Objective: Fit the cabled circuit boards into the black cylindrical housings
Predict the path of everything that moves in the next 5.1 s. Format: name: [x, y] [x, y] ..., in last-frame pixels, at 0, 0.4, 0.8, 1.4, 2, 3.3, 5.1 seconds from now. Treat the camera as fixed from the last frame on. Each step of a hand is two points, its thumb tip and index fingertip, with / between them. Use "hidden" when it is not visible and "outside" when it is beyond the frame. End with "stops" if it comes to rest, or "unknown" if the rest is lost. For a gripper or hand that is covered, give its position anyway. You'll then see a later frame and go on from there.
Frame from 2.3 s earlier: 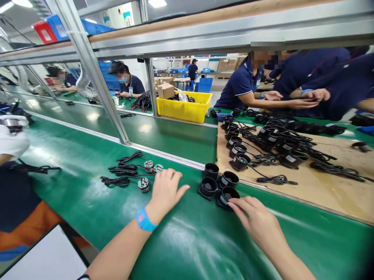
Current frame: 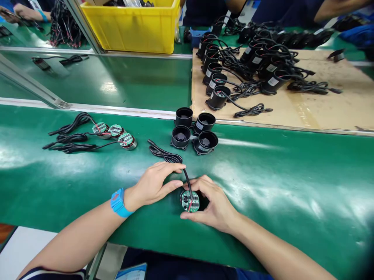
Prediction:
round green circuit board with black cable: [190, 201] [194, 208] [195, 209] outside outside hidden hidden
left hand: [182, 183]/[185, 169] [185, 204]/[185, 175] [195, 233]/[192, 184] outside/[205, 264] outside/[212, 275] [196, 175]/[191, 156] unknown
right hand: [180, 220]/[190, 197] [191, 232]/[191, 199] [190, 233]/[191, 197] outside/[233, 265] outside/[221, 270] unknown

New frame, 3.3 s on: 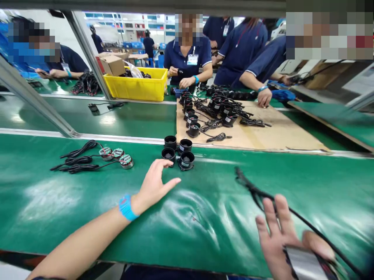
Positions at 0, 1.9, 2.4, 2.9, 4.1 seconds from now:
black cylindrical housing: [186, 160] hidden hidden [187, 187] [187, 183]

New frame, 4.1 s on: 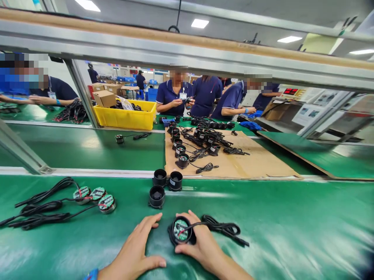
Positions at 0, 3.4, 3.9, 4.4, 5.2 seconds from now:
round green circuit board with black cable: [182, 229] [220, 154] stops
black cylindrical housing: [181, 232] [219, 157] stops
round green circuit board with black cable: hidden hidden hidden [153, 258] [177, 242]
right hand: [175, 256]/[177, 217] [223, 160]/[225, 159] [163, 248]/[166, 218] [193, 242]/[199, 249] [182, 264]/[177, 229]

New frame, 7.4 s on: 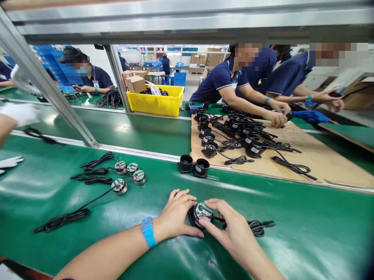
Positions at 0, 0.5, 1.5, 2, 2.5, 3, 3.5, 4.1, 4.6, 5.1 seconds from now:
round green circuit board with black cable: [203, 212] [202, 215] [203, 213] [204, 213] [202, 219] [201, 224] [199, 212] [224, 217] [203, 214] [219, 226]
black cylindrical housing: [198, 217] [196, 219] [198, 218] [199, 220] [197, 226] [194, 226] [197, 215] [216, 215] [204, 217] [214, 223]
left hand: [206, 241]/[201, 206] [203, 251]/[200, 207] [199, 242]/[202, 205] [205, 249]/[203, 208] [201, 254]/[203, 208] [196, 239]/[202, 208] [198, 241]/[200, 200] [196, 239]/[189, 183] [191, 215]/[181, 177] [190, 213]/[183, 179]
right hand: [204, 219]/[205, 208] [202, 225]/[202, 210] [202, 220]/[204, 197] [206, 227]/[203, 211] unknown

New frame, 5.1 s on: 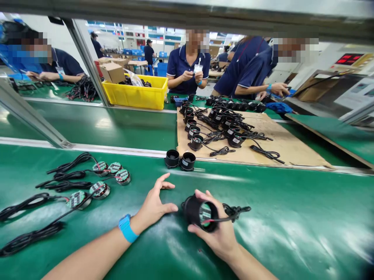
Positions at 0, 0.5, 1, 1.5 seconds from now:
round green circuit board with black cable: [206, 215] [188, 212] [184, 211] [199, 214]
black cylindrical housing: [200, 213] [188, 214] [184, 213] [195, 214]
left hand: [177, 208]/[169, 174] [175, 204]/[169, 174] [169, 194]/[168, 174] [166, 190]/[168, 174]
right hand: [185, 222]/[189, 195] [183, 226]/[187, 199] [180, 231]/[183, 201] [181, 223]/[189, 195]

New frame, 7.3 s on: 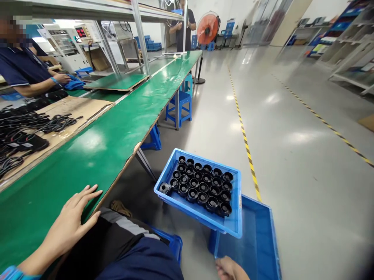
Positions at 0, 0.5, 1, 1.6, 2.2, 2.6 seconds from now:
black cylindrical housing: [174, 184] [169, 185] [159, 185] [39, 204] [1, 204] [1, 204]
empty blue plastic tray: [248, 237] [240, 230] [240, 230] hidden hidden hidden
left hand: [98, 209]/[100, 193] [99, 212]/[104, 194] [97, 214]/[104, 194] [49, 211]/[60, 194] [37, 217]/[18, 202] [61, 223]/[57, 205]
right hand: [206, 258]/[207, 256] [172, 188]/[174, 184] [159, 190]/[160, 186] [89, 209]/[90, 197] [162, 196]/[162, 192] [164, 194]/[165, 191]

